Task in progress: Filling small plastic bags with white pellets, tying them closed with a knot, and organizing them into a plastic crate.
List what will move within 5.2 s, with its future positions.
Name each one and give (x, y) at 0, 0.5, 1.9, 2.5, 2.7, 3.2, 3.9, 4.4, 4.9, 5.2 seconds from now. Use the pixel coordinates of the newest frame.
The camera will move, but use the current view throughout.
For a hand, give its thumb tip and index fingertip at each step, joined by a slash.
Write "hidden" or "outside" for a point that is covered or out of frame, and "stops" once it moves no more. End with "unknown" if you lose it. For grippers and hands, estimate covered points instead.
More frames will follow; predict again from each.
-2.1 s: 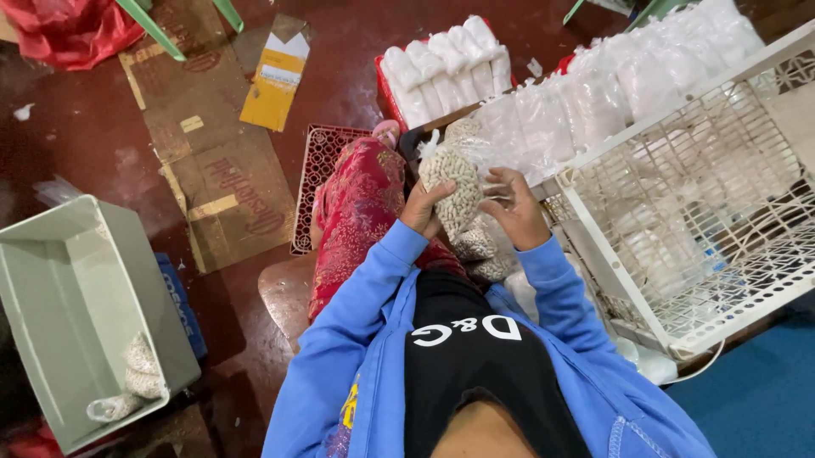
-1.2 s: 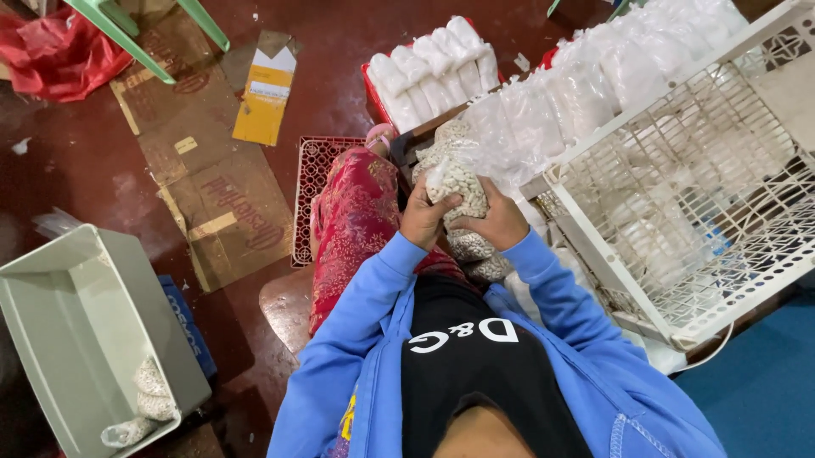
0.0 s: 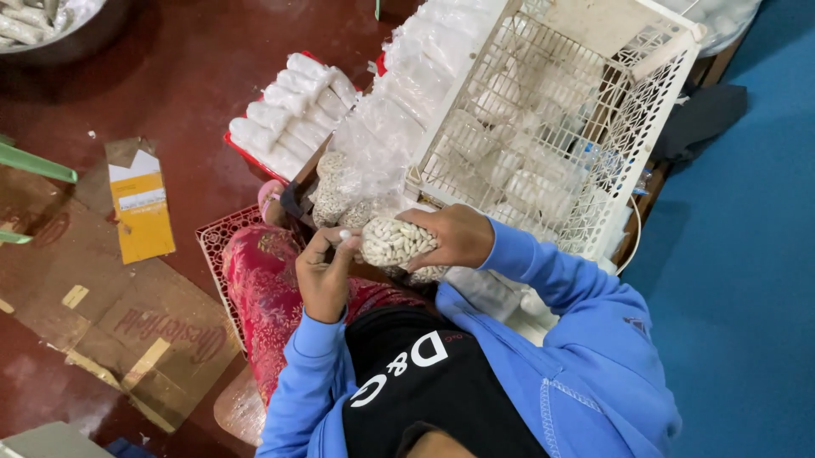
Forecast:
clear bag of white pellets: (395, 242) (486, 147) (454, 187) stops
clear bag of white pellets: hidden hidden hidden (349, 224) (349, 224) (344, 211) (328, 217) (332, 243) (328, 252) (331, 251)
left hand: (358, 231)/(359, 230) (377, 227)/(380, 205) (409, 216)/(404, 186) (318, 218)/(314, 207) (335, 219)/(335, 211) (353, 189)/(350, 188) (324, 183)/(324, 184) (313, 210)/(309, 208) (344, 261)/(323, 196) (364, 249)/(355, 206)
right hand: (408, 271)/(398, 219) (476, 168)/(486, 126) (470, 212)/(437, 169) (440, 205)/(435, 195) (417, 228)/(416, 225) (390, 260)/(388, 258) (359, 207)/(369, 163) (343, 207)/(351, 202) (299, 224)/(310, 221) (271, 209)/(288, 204)

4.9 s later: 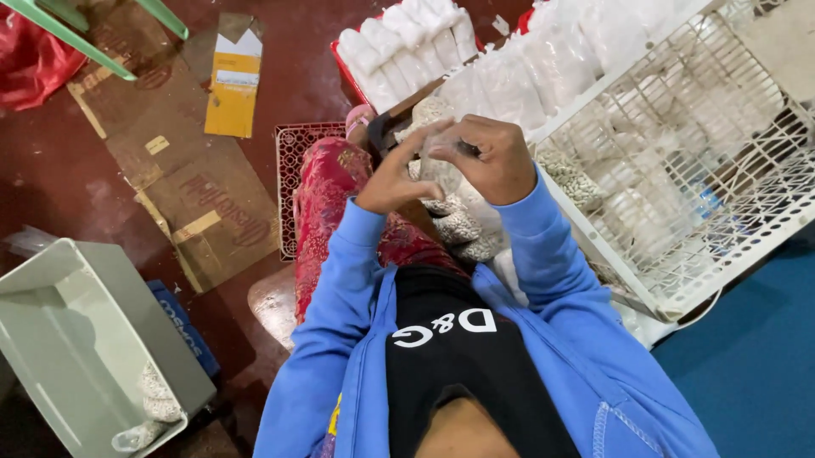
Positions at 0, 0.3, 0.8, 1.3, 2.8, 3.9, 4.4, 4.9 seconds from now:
clear bag of white pellets: (437, 182) (436, 183) (434, 205) (419, 207) (486, 174) (470, 185) (417, 152) (418, 194)
left hand: (447, 198)/(450, 126) (466, 194)/(470, 150) (458, 177)/(466, 184) (426, 155)/(425, 195) (460, 221)/(455, 216) (466, 144)/(451, 155) (411, 135)/(396, 141) (422, 168)/(410, 167)
right hand: (426, 144)/(436, 144) (404, 118)/(421, 119) (397, 69)/(435, 85) (444, 110)/(437, 91) (480, 162)/(448, 184) (402, 176)/(406, 191) (426, 152)/(429, 145) (423, 154)/(427, 153)

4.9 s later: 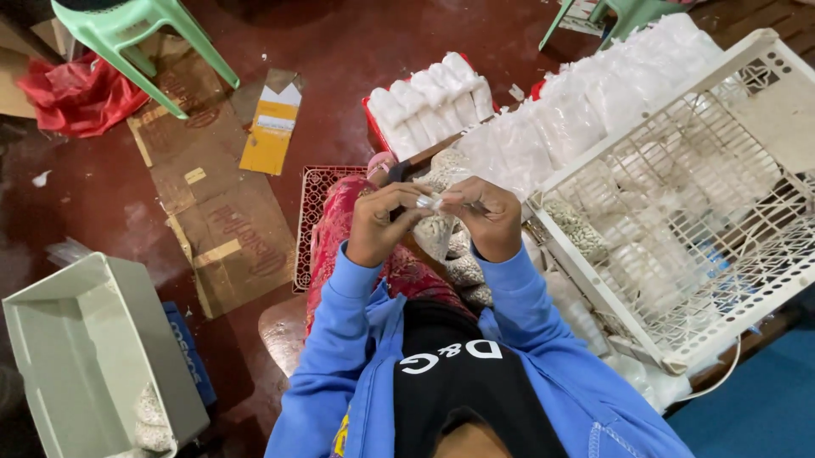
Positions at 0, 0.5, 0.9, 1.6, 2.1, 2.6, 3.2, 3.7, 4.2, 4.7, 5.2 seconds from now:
clear bag of white pellets: (433, 233) (432, 237) (446, 252) (463, 257) (437, 265) (425, 265) (413, 258) stops
left hand: (438, 210)/(427, 209) (429, 192)/(429, 193) (442, 228)/(443, 224) (453, 225)/(455, 223) (420, 217)/(409, 208) (436, 226)/(434, 204) (427, 210)/(420, 201) (419, 205)/(419, 198) (424, 207)/(424, 198) (427, 217)/(426, 205) (426, 214)/(436, 211)
right hand: (440, 198)/(443, 198) (437, 208)/(462, 161) (452, 228)/(448, 214) (460, 234)/(462, 229) (450, 212)/(450, 211) (438, 218)/(436, 213) (433, 206)/(429, 206) (433, 200)/(433, 204) (431, 200)/(432, 201) (434, 198)/(435, 201) (437, 194)/(438, 193)

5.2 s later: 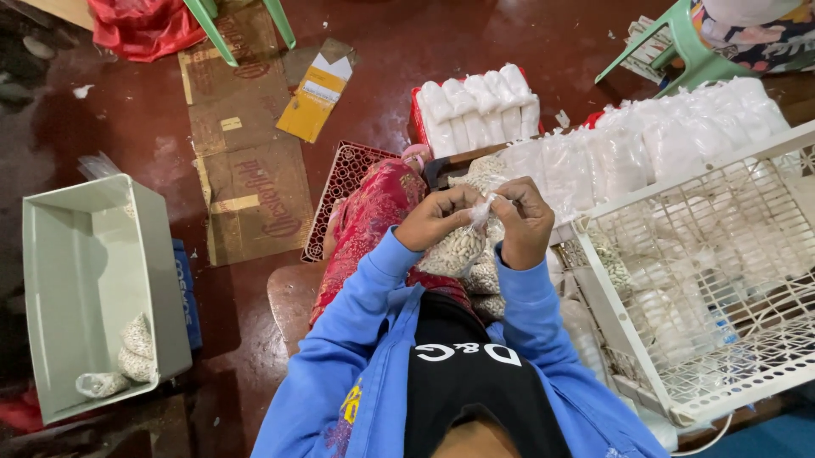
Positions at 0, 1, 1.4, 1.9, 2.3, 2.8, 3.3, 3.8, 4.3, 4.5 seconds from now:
clear bag of white pellets: (455, 248) (472, 232) (466, 223) (451, 227) (444, 230) (445, 232) (452, 230) (460, 226) (469, 236) (471, 236)
left hand: (481, 212)/(491, 211) (485, 211)/(489, 211) (476, 205)/(475, 202) (456, 185)/(452, 181) (441, 178)/(439, 171) (432, 172)/(431, 166) (427, 183)/(432, 178) (440, 188)/(442, 185) (469, 204)/(471, 206) (472, 205)/(474, 210)
right hand: (492, 195)/(494, 195) (488, 205)/(500, 206) (468, 240)/(499, 195) (439, 251)/(462, 195) (437, 254)/(456, 202) (440, 252)/(454, 210) (442, 248)/(463, 210) (447, 245)/(473, 205) (471, 220)/(484, 199) (474, 214)/(482, 207)

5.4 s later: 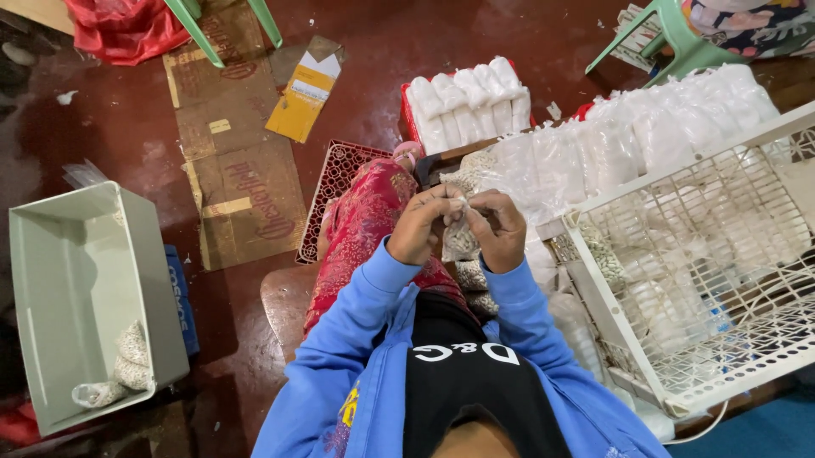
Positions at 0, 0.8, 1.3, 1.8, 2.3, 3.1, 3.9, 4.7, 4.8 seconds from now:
left hand: (462, 201)/(467, 203) (429, 165)/(440, 160) (455, 189)/(453, 185) (438, 184)/(436, 180) (439, 195)/(447, 187) (466, 213)/(475, 209) (466, 217)/(470, 221) (450, 189)/(451, 170) (461, 204)/(455, 186)
right hand: (469, 206)/(470, 200) (444, 247)/(457, 203) (438, 246)/(453, 205) (442, 235)/(461, 197) (441, 240)/(475, 186) (480, 222)/(480, 213) (480, 218)/(480, 217) (432, 238)/(460, 198) (433, 232)/(470, 190)

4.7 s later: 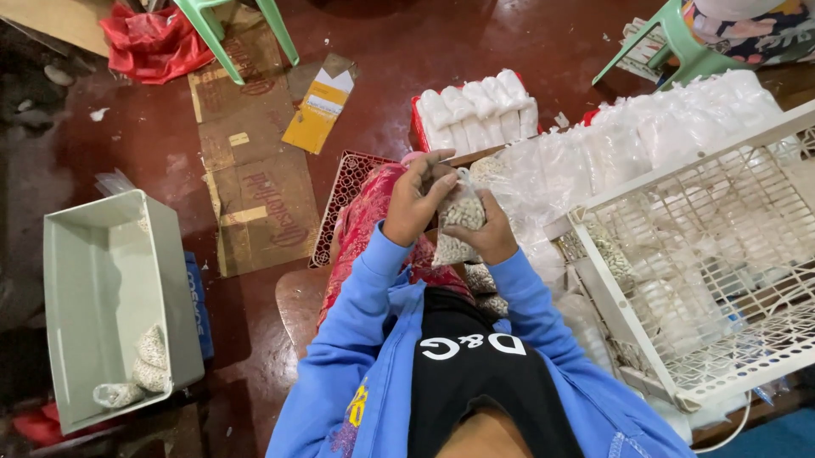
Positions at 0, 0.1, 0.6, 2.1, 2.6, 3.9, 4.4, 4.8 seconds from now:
clear bag of white pellets: (460, 221) (460, 223) (456, 204) (475, 202) (481, 212) (493, 226) (500, 233) (471, 228)
left hand: (454, 179)/(455, 161) (465, 194)/(459, 179) (428, 163)/(425, 173) (480, 201)/(474, 188) (477, 200)/(464, 178) (493, 213)/(482, 186) (486, 210)/(482, 200) (449, 194)/(498, 198)
right hand: (439, 232)/(465, 194) (439, 226)/(475, 186) (473, 230)/(482, 201) (481, 232)/(490, 212) (486, 239)/(511, 220) (496, 220)/(509, 215) (515, 215)/(522, 203) (546, 215)/(529, 213)

